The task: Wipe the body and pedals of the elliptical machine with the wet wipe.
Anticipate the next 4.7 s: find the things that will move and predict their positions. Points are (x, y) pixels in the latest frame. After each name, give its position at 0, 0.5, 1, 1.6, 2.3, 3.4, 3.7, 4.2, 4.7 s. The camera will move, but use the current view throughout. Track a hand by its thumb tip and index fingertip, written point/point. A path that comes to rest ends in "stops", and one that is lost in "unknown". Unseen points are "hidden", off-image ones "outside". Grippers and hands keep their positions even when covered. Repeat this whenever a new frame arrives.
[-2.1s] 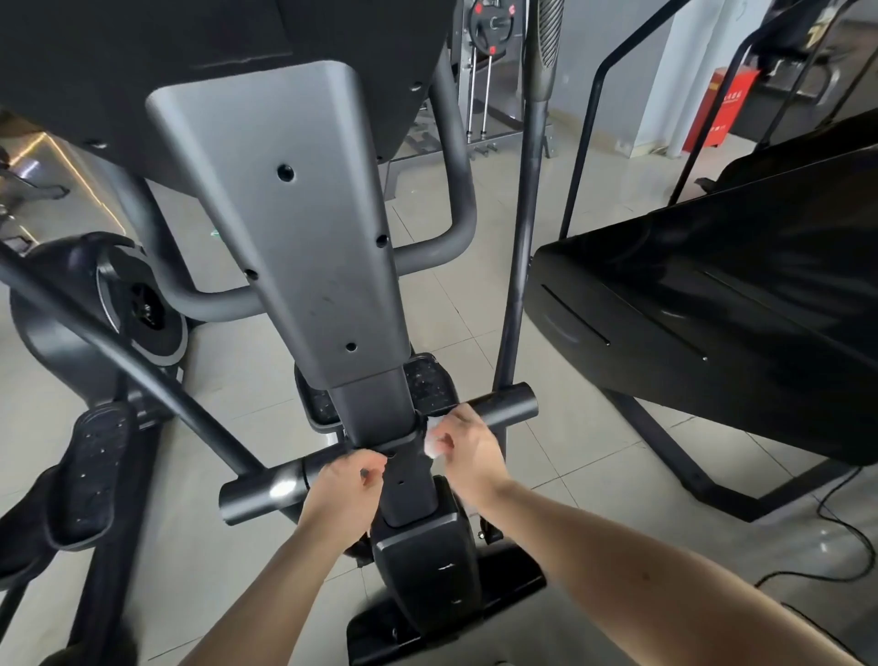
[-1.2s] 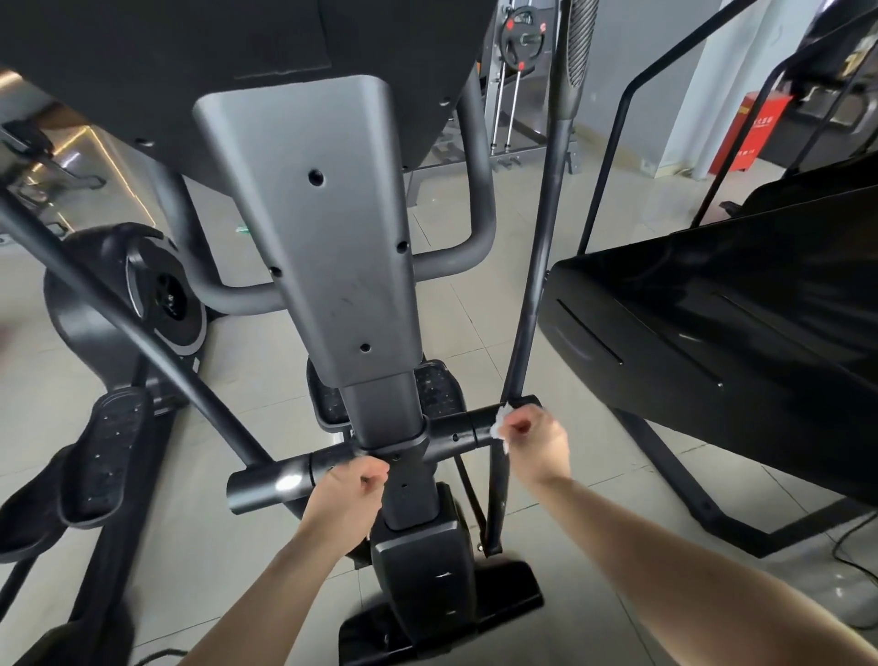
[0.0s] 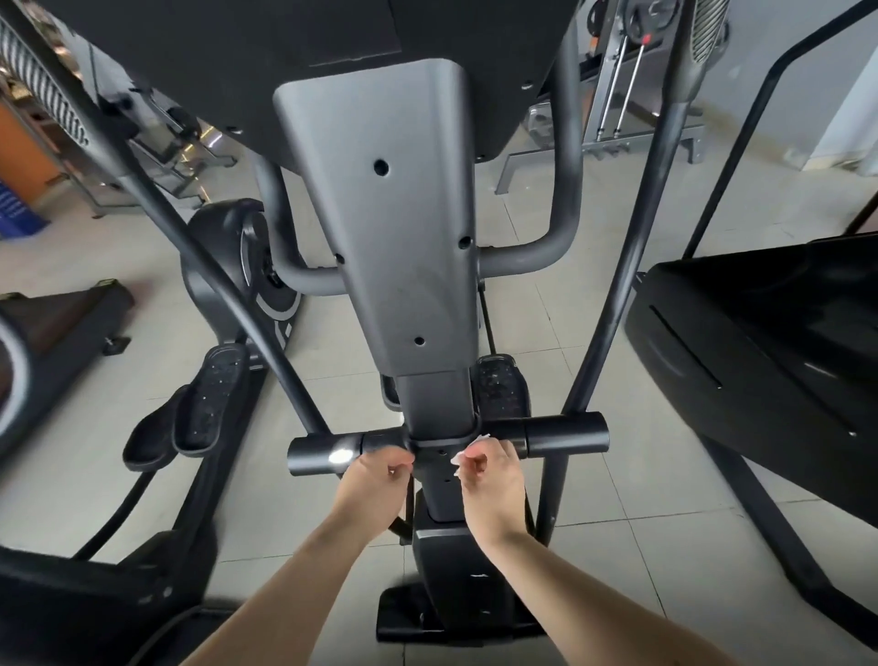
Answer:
white wet wipe: (466, 453) (358, 448) (372, 430) (328, 437) (303, 444) (282, 475) (368, 467) (298, 472) (297, 438)
left hand: (400, 466)/(419, 463) (309, 447)/(320, 446) (282, 453)/(289, 440) (287, 450)/(296, 433) (286, 450)/(293, 438) (267, 473)/(284, 461) (270, 470)/(289, 461) (270, 463)/(284, 455) (265, 462)/(278, 453)
right hand: (470, 462)/(460, 460) (361, 458)/(346, 460) (355, 483)/(368, 420) (332, 477)/(330, 417) (313, 482)/(296, 430) (292, 483)/(273, 482) (367, 468)/(363, 469) (304, 475)/(300, 469) (306, 435)/(300, 440)

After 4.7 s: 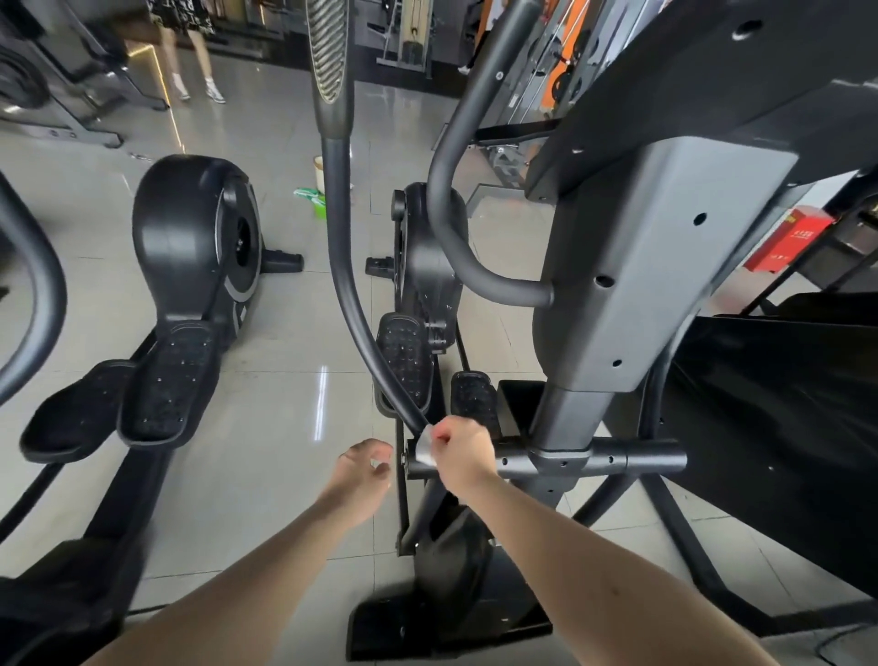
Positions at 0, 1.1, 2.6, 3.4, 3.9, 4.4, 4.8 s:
white wet wipe: (427, 441) (545, 330) outside outside outside outside (752, 203)
left hand: (380, 463)/(392, 454) (542, 340)/(558, 343) outside outside outside outside outside
right hand: (439, 438)/(428, 443) (549, 335)/(539, 336) outside outside outside outside (741, 220)/(779, 164)

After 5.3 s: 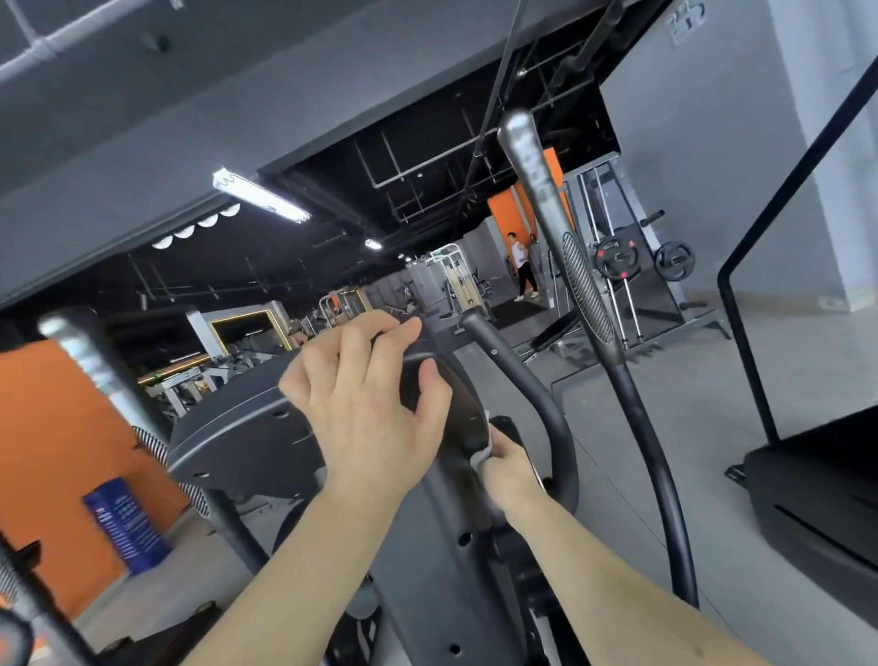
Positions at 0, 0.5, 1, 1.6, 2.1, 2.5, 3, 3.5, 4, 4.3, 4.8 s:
white wet wipe: (481, 446) (462, 360) (297, 346) (162, 425) (200, 491) (104, 509) (178, 461) (246, 476) (276, 481) (297, 497) (239, 495)
left hand: (418, 354)/(410, 324) (403, 377)/(406, 328) (222, 424)/(230, 367) (165, 464)/(159, 433) (149, 498)/(141, 470) (97, 508)/(78, 498) (177, 468)/(175, 450) (250, 510)/(251, 467) (283, 514)/(280, 471) (289, 503)/(312, 481) (259, 528)/(229, 479)
right hand: (480, 464)/(464, 439) (459, 414)/(459, 353) (294, 394)/(311, 330) (162, 473)/(171, 405) (183, 532)/(230, 520) (136, 488)/(98, 496) (167, 453)/(153, 430) (168, 472)/(176, 425) (183, 471)/(181, 428) (187, 471)/(181, 430) (173, 476)/(172, 434)

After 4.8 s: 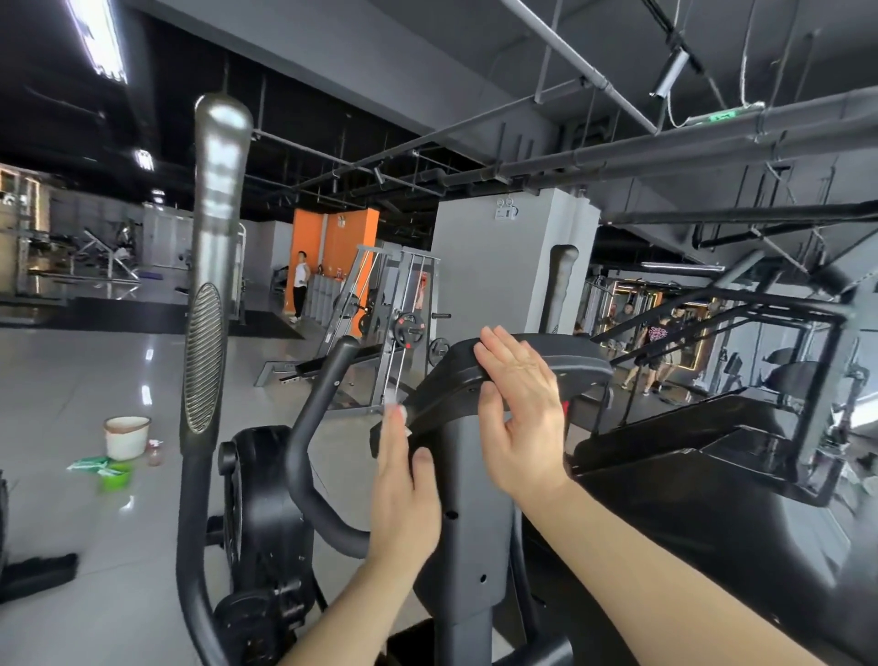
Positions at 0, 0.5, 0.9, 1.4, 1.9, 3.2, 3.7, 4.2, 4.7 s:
white wet wipe: (398, 416) (432, 411) (509, 423) (476, 388) (505, 385) (506, 405) (568, 398) (510, 389) (432, 425)
left hand: (416, 451)/(397, 398) (435, 413)/(437, 388) (464, 413)/(485, 399) (461, 365)/(476, 346) (476, 371)/(480, 349) (450, 386)/(454, 353) (423, 423)/(431, 391) (416, 435)/(428, 395) (378, 450)/(398, 416)
right hand: (497, 382)/(480, 346) (498, 434)/(508, 409) (516, 421)/(519, 422) (475, 394)/(483, 394) (503, 391)/(502, 396) (503, 418)/(505, 413) (567, 403)/(573, 398) (506, 393)/(508, 393) (432, 431)/(440, 425)

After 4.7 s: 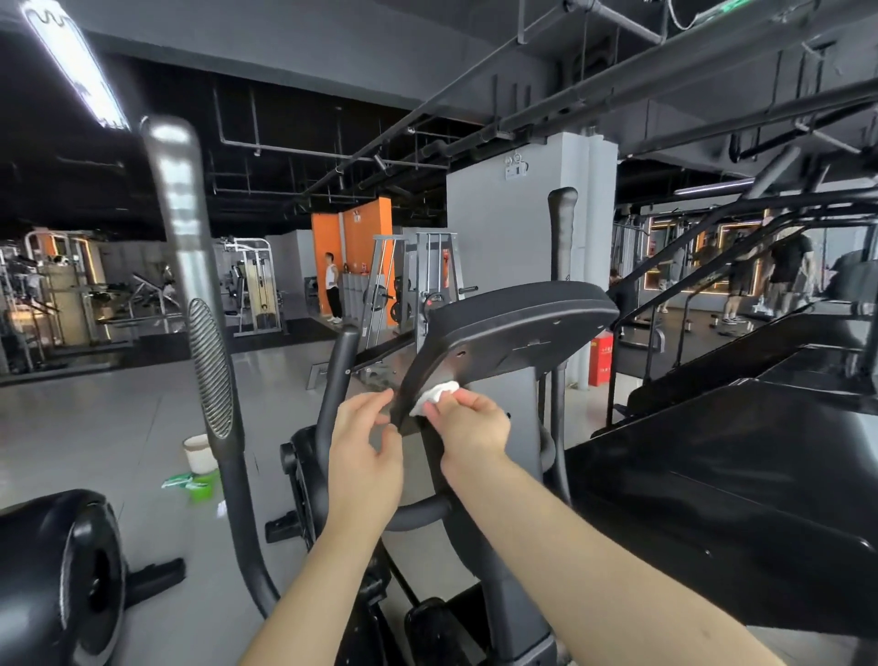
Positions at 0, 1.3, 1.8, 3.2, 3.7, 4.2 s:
white wet wipe: (435, 397) (435, 406) (544, 349) (533, 383) (556, 374) (473, 402)
left hand: (384, 429)/(397, 393) (381, 460)/(398, 436) (481, 432)/(500, 407) (539, 409)/(540, 374) (502, 434)/(502, 396) (461, 447)/(460, 408)
right hand: (435, 403)/(442, 396) (417, 422)/(429, 416) (546, 354)/(546, 350) (528, 390)/(537, 382) (558, 381)/(560, 376) (486, 409)/(477, 396)

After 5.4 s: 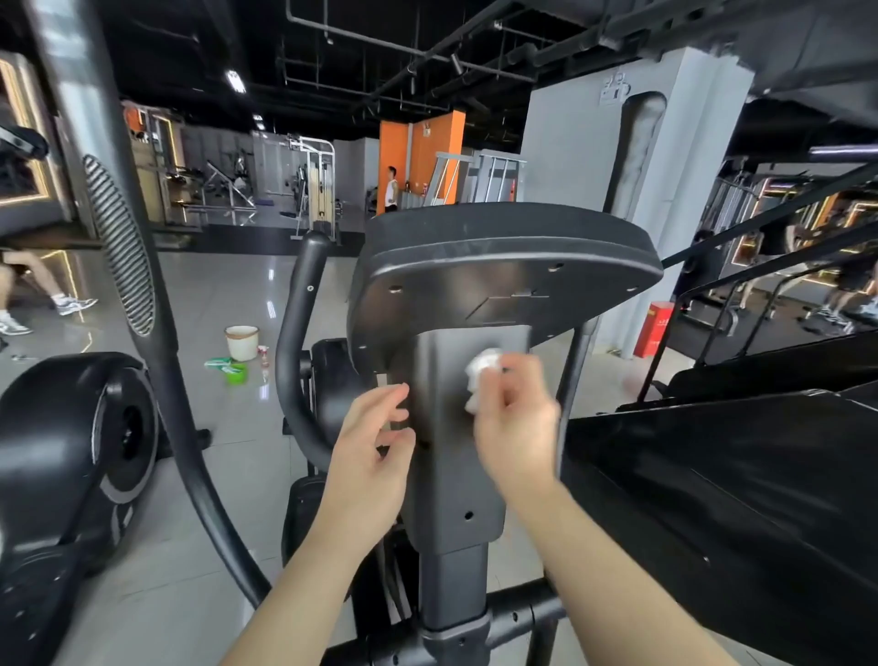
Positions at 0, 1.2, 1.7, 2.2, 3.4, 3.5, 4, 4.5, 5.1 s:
white wet wipe: (481, 375) (420, 425) (445, 506) (469, 512) (495, 464) (475, 526) (444, 457) (403, 536) (388, 422)
left hand: (401, 431)/(413, 389) (399, 484)/(410, 442) (406, 494)/(415, 450) (427, 503)/(425, 448) (425, 537)/(419, 485) (423, 545)/(422, 494) (389, 542)/(394, 500) (398, 539)/(404, 527) (388, 425)/(387, 423)
right hand: (491, 372)/(483, 373) (434, 417)/(427, 429) (476, 503)/(442, 507) (488, 521)/(470, 521) (504, 479)/(498, 493) (489, 537)/(478, 553) (453, 466)/(445, 478) (420, 539)/(418, 548) (481, 414)/(461, 405)

